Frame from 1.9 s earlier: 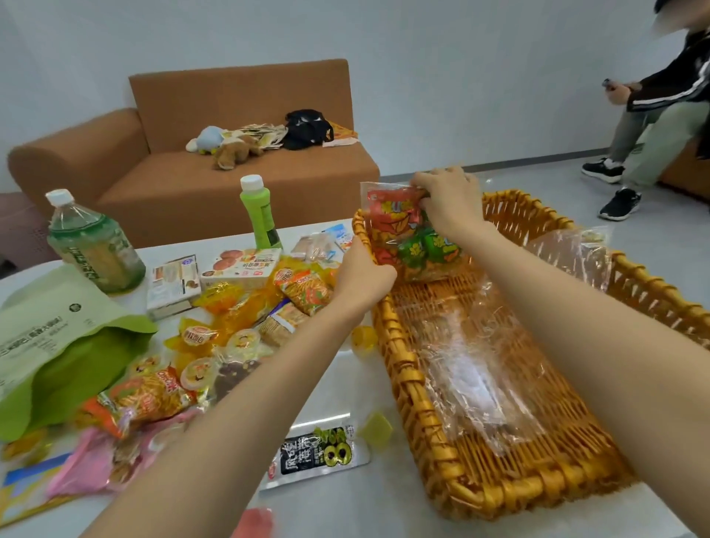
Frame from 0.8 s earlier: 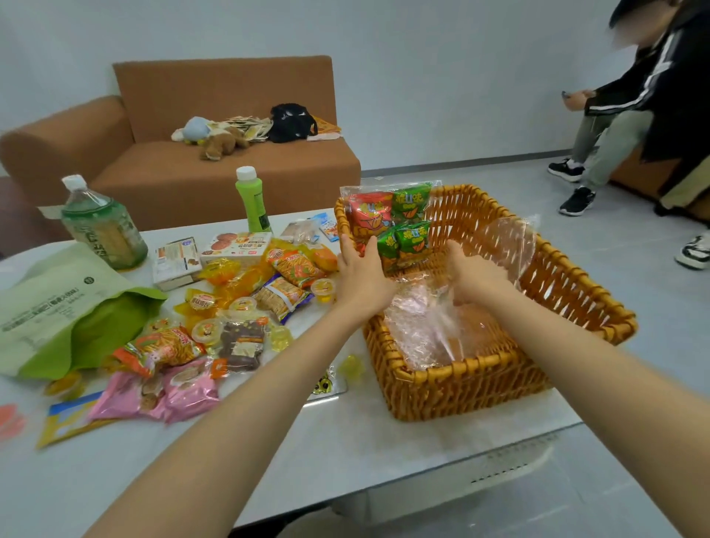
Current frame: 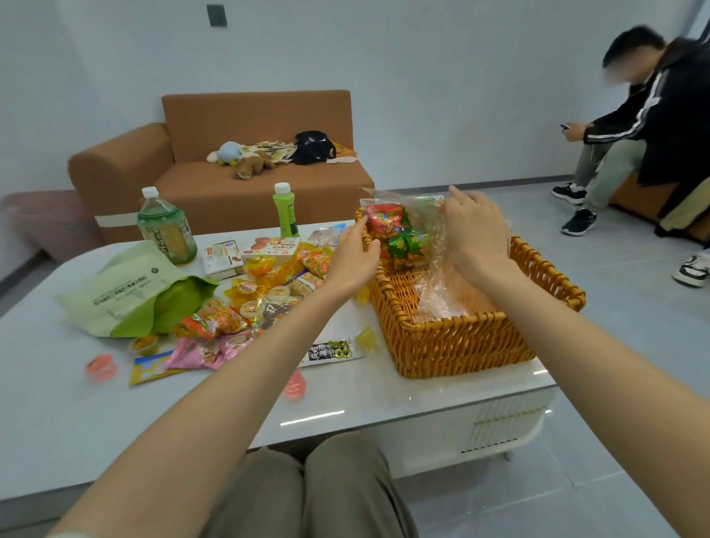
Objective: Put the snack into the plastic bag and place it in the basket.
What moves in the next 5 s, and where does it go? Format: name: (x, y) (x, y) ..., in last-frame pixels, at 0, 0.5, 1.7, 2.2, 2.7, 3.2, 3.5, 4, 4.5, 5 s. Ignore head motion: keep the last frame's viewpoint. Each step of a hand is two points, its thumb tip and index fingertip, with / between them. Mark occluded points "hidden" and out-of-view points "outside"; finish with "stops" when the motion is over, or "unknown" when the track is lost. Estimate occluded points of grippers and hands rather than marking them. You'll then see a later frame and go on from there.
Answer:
clear plastic bag: (430, 244) (302, 205) (117, 406) (144, 403) (141, 397) (141, 400) (156, 405) (170, 425) (155, 425) (148, 430)
left hand: (376, 236)/(365, 213) (292, 237)/(267, 206) (83, 373)/(78, 361) (82, 364)/(89, 371) (65, 373)/(91, 364) (65, 359)/(88, 360) (78, 359)/(98, 359) (114, 358)/(143, 350) (136, 352)/(161, 344) (137, 351)/(161, 351)
right hand: (460, 223)/(449, 205) (370, 177)/(369, 184) (197, 348)/(189, 357) (219, 356)/(212, 353) (192, 368)/(202, 366) (200, 355)/(207, 348) (218, 341)/(257, 325) (163, 406)/(155, 387) (124, 429)/(138, 379) (107, 442)/(134, 363)

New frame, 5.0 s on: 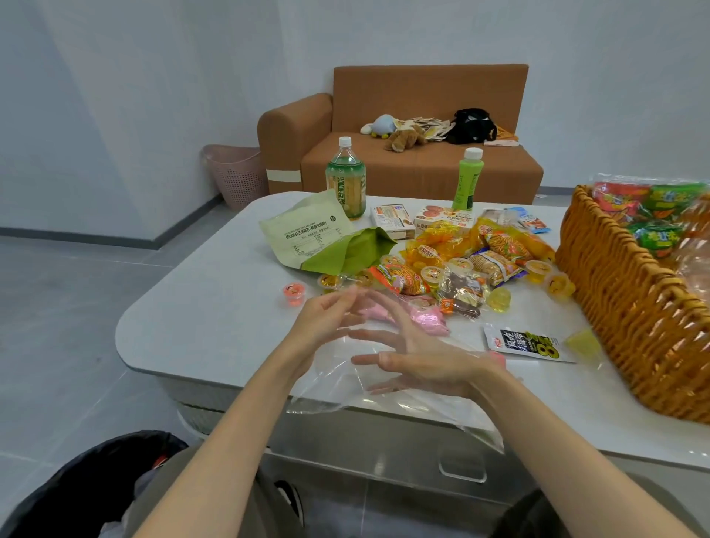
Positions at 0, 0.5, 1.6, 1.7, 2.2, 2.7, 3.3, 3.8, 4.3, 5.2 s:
clear plastic bag: (377, 366) (382, 358) (340, 315) (335, 318) (311, 318) (307, 323) (322, 319) (348, 305) (374, 311) (384, 312)
orange snack packet: (397, 277) (397, 277) (397, 277) (397, 277) (388, 273) (372, 298) (448, 261) (431, 274) (395, 302) (356, 332)
left hand: (360, 284)/(372, 291) (341, 278)/(365, 278) (268, 266)/(289, 267) (258, 265)/(276, 266) (259, 267)/(278, 267) (253, 268)/(271, 272) (263, 270)/(282, 279) (304, 271)/(320, 280) (319, 260)/(342, 266) (328, 254)/(354, 259)
right hand: (371, 365)/(356, 294) (365, 308)/(355, 314) (417, 266)/(414, 267) (441, 253)/(438, 257) (384, 275)/(402, 262) (368, 294)/(394, 298) (451, 241)/(466, 230) (420, 275)/(440, 248) (401, 296)/(401, 296) (375, 316)/(380, 328)

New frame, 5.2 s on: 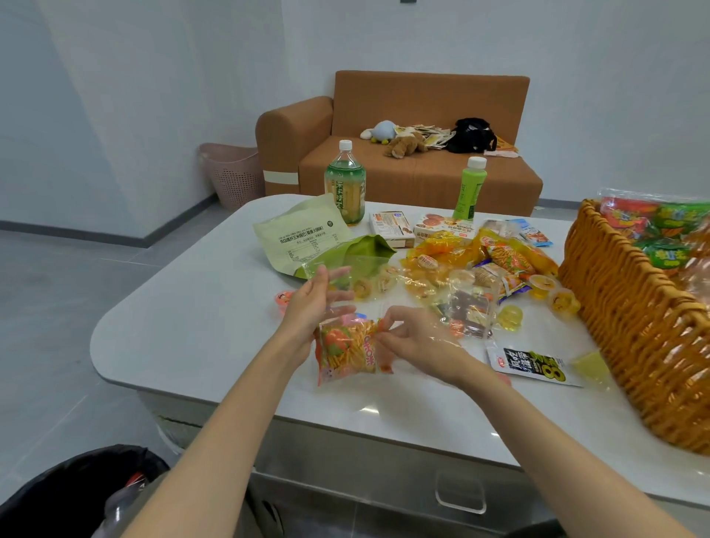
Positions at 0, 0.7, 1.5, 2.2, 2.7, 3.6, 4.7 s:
clear plastic bag: (383, 327) (381, 333) (377, 297) (411, 291) (387, 288) (373, 305) (399, 333)
orange snack packet: (352, 347) (344, 359) (335, 326) (374, 317) (348, 305) (318, 334) (357, 361)
purple-edged orange snack packet: (499, 281) (499, 281) (499, 281) (492, 276) (504, 230) (490, 291) (390, 306)
left hand: (324, 263)/(352, 269) (336, 277)/(353, 308) (313, 262)/(321, 300) (354, 255)/(358, 275) (325, 241)/(342, 268) (297, 268)/(315, 288) (352, 283)/(368, 294)
right hand: (373, 332)/(378, 345) (370, 359)/(385, 361) (458, 290)/(454, 285) (483, 284)/(487, 266) (505, 233)/(492, 235) (484, 293)/(487, 266) (414, 308)/(409, 306)

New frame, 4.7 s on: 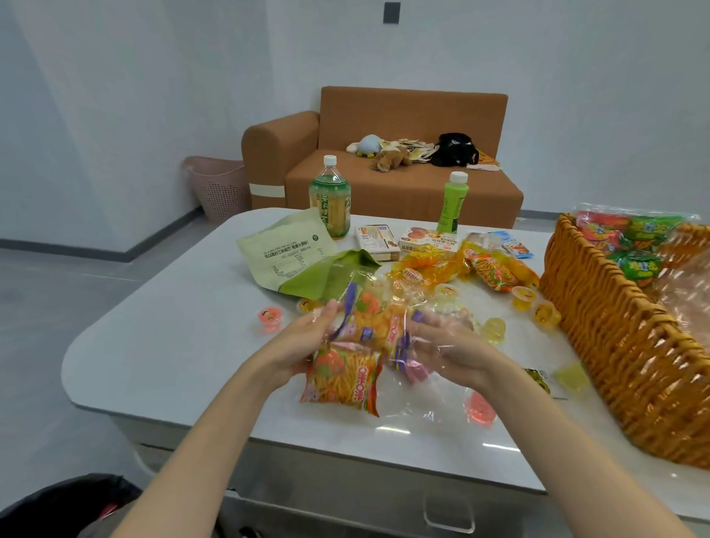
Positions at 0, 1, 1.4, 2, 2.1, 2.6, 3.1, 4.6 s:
clear plastic bag: (383, 349) (387, 350) (389, 349) (396, 339) (394, 341) (391, 338) (395, 283) (386, 271)
orange snack packet: (342, 378) (344, 384) (337, 381) (349, 368) (346, 365) (343, 365) (360, 311) (358, 297)
purple-edged orange snack packet: (374, 322) (360, 341) (349, 335) (361, 316) (360, 314) (355, 315) (349, 275) (348, 262)
left hand: (335, 299)/(352, 310) (338, 293)/(361, 297) (361, 307)/(359, 316) (351, 310)/(348, 311) (352, 308)/(349, 308) (360, 306)/(353, 310) (355, 265)/(350, 273) (350, 247)/(346, 255)
right hand: (397, 323)/(392, 321) (378, 340)/(375, 336) (370, 331)/(360, 330) (386, 325)/(391, 328) (382, 323)/(384, 325) (383, 317)/(374, 317) (489, 272)/(491, 267) (462, 279)/(468, 282)

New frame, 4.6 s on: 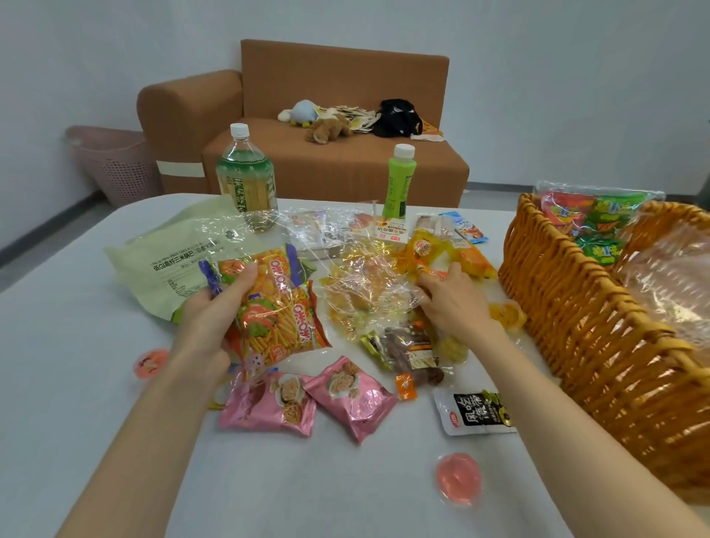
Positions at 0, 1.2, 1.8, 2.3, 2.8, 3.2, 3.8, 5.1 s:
clear plastic bag: (316, 288) (284, 352) (256, 424) (292, 466) (316, 470) (316, 474) (303, 477) (286, 472)
orange snack packet: (280, 329) (215, 415) (177, 496) (208, 528) outside outside outside outside
purple-edged orange snack packet: (257, 283) (216, 341) (163, 413) (219, 427) (231, 448) (216, 472) (237, 478) (242, 503)
orange snack packet: (438, 283) (450, 289) (413, 390) (371, 392) (318, 404) (306, 398) (283, 408) (247, 447)
left hand: (260, 260)/(259, 270) (214, 326)/(220, 327) (154, 399)/(179, 412) (205, 421)/(235, 412) (251, 458)/(270, 424) outside/(276, 419) (228, 512)/(242, 381) (252, 467)/(188, 354)
right hand: (415, 282)/(422, 282) (445, 259)/(469, 245) (415, 368)/(420, 372) (385, 379)/(368, 378) (335, 414)/(318, 379) (323, 405)/(315, 379) (302, 406)/(294, 359) (285, 433)/(290, 420)

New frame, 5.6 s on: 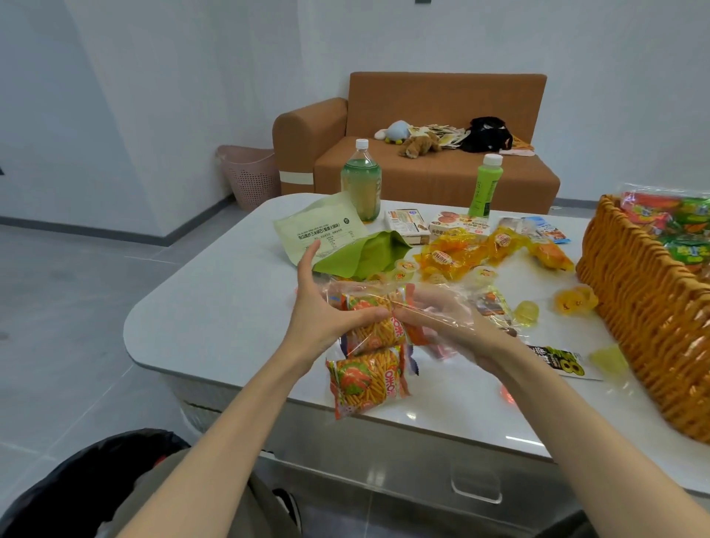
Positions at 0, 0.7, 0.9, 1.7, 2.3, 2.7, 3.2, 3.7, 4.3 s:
clear plastic bag: (399, 338) (392, 334) (392, 340) (389, 349) (384, 350) (372, 346) (375, 362) (359, 366) (310, 365)
orange snack packet: (368, 380) (362, 379) (363, 387) (353, 386) (348, 375) (325, 368) (298, 371) (278, 362) (229, 341)
purple-edged orange snack packet: (374, 347) (367, 346) (365, 351) (351, 352) (351, 340) (344, 340) hidden hidden hidden
orange snack packet: (379, 317) (380, 309) (381, 321) (356, 315) (353, 309) (336, 306) (325, 306) (316, 305) (276, 302)
pink snack packet: (392, 327) (392, 327) (392, 327) (392, 327) (392, 327) (392, 327) (392, 327) (392, 327) (364, 321)
left hand: (393, 311)/(326, 237) (366, 302)/(354, 285) (377, 312)/(362, 284) (367, 290)/(347, 283) (368, 304)/(354, 309) (352, 296)/(328, 298) (375, 327)/(368, 301) (351, 331)/(351, 302) (301, 327)/(323, 296)
right hand: (390, 307)/(384, 298) (404, 306)/(397, 297) (398, 313)/(392, 307) (385, 322)/(375, 308) (377, 345)/(366, 352) (414, 314)/(396, 327) (406, 336)/(403, 351) (383, 357)/(382, 367) (375, 325)/(367, 301)

